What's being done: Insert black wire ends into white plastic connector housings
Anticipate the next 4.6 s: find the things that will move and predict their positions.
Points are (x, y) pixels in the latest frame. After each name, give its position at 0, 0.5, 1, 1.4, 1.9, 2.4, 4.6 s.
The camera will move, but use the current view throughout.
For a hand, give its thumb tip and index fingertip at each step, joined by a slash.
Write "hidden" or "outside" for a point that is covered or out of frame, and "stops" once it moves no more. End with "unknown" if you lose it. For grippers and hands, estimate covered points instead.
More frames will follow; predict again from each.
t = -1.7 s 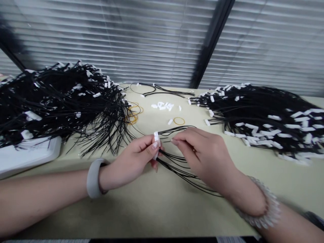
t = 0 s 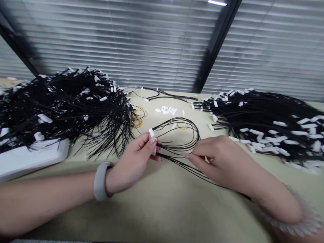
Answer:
black wire harness with white connectors: (175, 143) (174, 138) (172, 135) (174, 138) (176, 151) (175, 154) (177, 142)
left hand: (158, 138)/(160, 147) (159, 140)/(162, 147) (155, 135)/(157, 142) (156, 136)/(159, 144) (163, 144)/(166, 152) (164, 151)/(166, 160) (155, 132)/(157, 140)
right hand: (189, 154)/(203, 167) (181, 156)/(187, 168) (197, 142)/(196, 146) (253, 109)/(253, 92) (184, 146)/(182, 153) (182, 150)/(189, 162) (163, 160)/(167, 168)

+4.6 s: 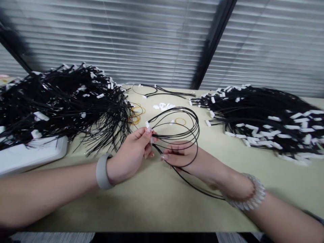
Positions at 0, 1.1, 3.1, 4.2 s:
left hand: (153, 128)/(155, 136) (162, 135)/(162, 139) (153, 130)/(156, 135) (156, 131)/(156, 138)
right hand: (161, 155)/(165, 163) (161, 153)/(166, 163) (172, 201)/(165, 202) (189, 143)/(186, 145)

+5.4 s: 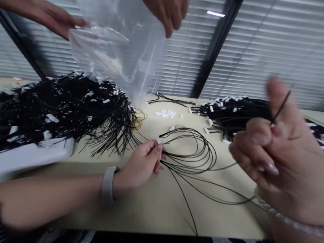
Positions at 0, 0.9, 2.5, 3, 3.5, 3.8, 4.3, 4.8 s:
black wire harness with white connectors: (187, 157) (178, 166) (185, 160) (183, 152) (179, 149) (177, 149) (184, 153) (177, 165)
left hand: (164, 144)/(164, 154) (167, 151)/(169, 161) (166, 147)/(166, 155) (161, 142)/(162, 146) (158, 140)/(161, 145) (158, 140)/(161, 144) (162, 144)/(163, 150) (167, 149)/(168, 159)
right hand: (253, 132)/(272, 96) (182, 156)/(178, 161) (197, 146)/(194, 142) (208, 158)/(200, 137) (193, 178)/(182, 182) (202, 174)/(196, 185) (235, 116)/(231, 106) (182, 154)/(183, 163)

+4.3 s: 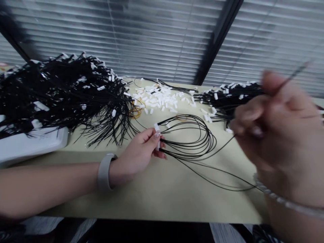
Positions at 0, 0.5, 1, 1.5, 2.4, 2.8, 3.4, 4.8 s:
black wire harness with white connectors: (186, 142) (178, 155) (178, 156) (177, 158) (185, 140) (181, 136) (178, 132) (173, 145)
left hand: (162, 133)/(164, 140) (168, 139)/(169, 148) (170, 142)/(169, 152) (171, 145)/(170, 155) (160, 131)/(161, 137) (159, 128)/(159, 136) (155, 129)/(154, 135) (161, 133)/(160, 144)
right hand: (251, 99)/(249, 86) (183, 144)/(185, 153) (185, 145)/(181, 152) (179, 147)/(177, 154) unknown

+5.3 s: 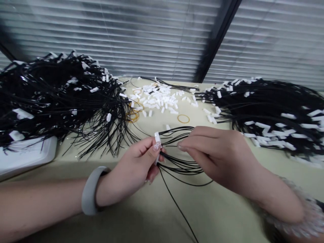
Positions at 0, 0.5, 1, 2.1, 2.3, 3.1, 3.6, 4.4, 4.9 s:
black wire harness with white connectors: (176, 157) (176, 164) (174, 169) (178, 153) (181, 151) (176, 148) (185, 155) (179, 161) (178, 166)
left hand: (162, 144)/(162, 156) (167, 148)/(163, 162) (168, 148)/(164, 163) (161, 139)/(161, 150) (159, 138)/(161, 150) (159, 136)/(159, 147) (161, 141)/(163, 152) (165, 147)/(165, 159) (166, 150)/(166, 162)
right hand: (188, 147)/(185, 156) (184, 154)/(177, 160) (180, 160)/(180, 166) (192, 185)/(184, 196) (266, 134)/(264, 130) (197, 182)/(188, 197) (218, 131)/(213, 123) (187, 148)/(200, 164) (177, 154)/(183, 166)

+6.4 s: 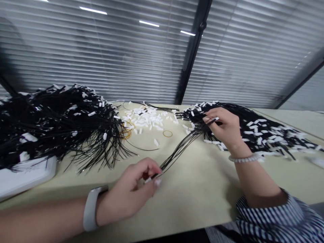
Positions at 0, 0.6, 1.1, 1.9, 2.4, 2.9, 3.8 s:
black wire harness with white connectors: (181, 146) (178, 145) (181, 141) (186, 170) (183, 169) (188, 168) (238, 98)
left hand: (157, 176)/(158, 176) (140, 148)/(141, 146) (145, 154)/(149, 154) unknown
right hand: (204, 120)/(207, 122) (215, 127)/(207, 126) (211, 117)/(208, 117) (193, 123)/(199, 107) (196, 124)/(197, 112) (195, 122)/(195, 112) (263, 102)/(266, 102)

